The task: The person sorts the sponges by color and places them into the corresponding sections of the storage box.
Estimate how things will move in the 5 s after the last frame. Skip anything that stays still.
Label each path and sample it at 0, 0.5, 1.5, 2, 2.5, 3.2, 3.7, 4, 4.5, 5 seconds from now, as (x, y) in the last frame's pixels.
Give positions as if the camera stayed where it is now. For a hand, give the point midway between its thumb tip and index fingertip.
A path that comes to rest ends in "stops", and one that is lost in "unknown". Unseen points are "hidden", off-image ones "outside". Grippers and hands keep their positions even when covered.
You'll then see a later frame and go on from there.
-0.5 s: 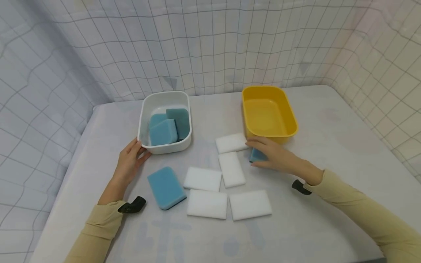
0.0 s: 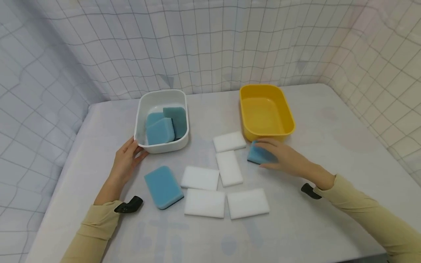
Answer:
blue sponge: (263, 153) (266, 154) (265, 154) (259, 154) (252, 146) (234, 134) (219, 130) (208, 130) (182, 133) (172, 131)
right hand: (251, 156) (264, 155) (264, 157) (261, 157) (254, 149) (237, 138) (222, 134) (211, 133) (187, 135) (176, 134)

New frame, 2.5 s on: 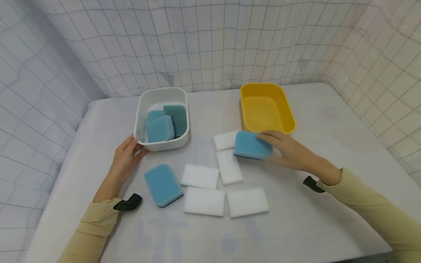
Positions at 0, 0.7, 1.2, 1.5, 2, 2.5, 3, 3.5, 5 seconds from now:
blue sponge: (253, 145) (237, 134) (222, 129) (211, 129) (185, 132) (175, 130) (169, 120) (160, 122) (169, 128)
right hand: (255, 148) (238, 137) (223, 132) (212, 131) (187, 134) (176, 132) (170, 123) (163, 127) (178, 131)

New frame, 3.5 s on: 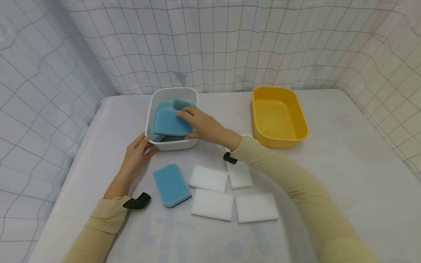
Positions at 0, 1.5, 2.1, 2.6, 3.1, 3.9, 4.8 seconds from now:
blue sponge: (173, 123) (182, 129) stops
right hand: (175, 127) (190, 132) (191, 143) (187, 156) (184, 161) (175, 177) (172, 184)

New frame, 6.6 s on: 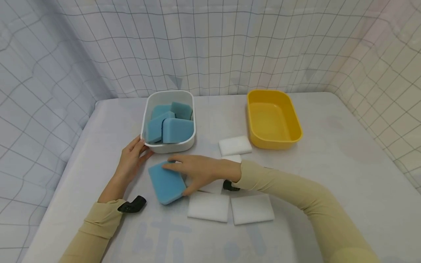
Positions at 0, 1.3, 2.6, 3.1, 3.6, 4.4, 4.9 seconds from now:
blue sponge with dark scouring side: (167, 182) (165, 146) (164, 112) (165, 101) (165, 99) (152, 106) (152, 106)
right hand: (166, 181) (165, 146) (164, 114) (165, 104) (165, 100) (166, 102) (175, 103)

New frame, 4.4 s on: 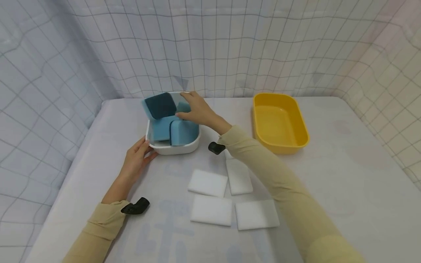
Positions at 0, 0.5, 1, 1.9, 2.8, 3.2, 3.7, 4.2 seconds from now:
left hand: (144, 136) (144, 136) (145, 139) (151, 157) (190, 177) (194, 179) (197, 180) (199, 181)
right hand: (172, 103) (181, 104) (195, 109) (226, 128) (277, 113) (304, 112) (311, 124) (294, 129)

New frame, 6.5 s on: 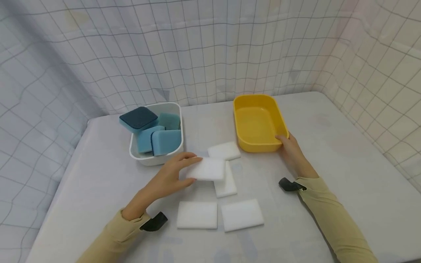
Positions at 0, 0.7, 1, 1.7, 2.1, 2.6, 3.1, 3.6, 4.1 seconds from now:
white sponge: (206, 169) (214, 154) (220, 150) (235, 138) (240, 134) (249, 131) (255, 129) (257, 135) (257, 136)
left hand: (192, 169) (200, 156) (205, 152) (221, 139) (225, 137) (234, 133) (241, 132) (243, 132) (237, 137)

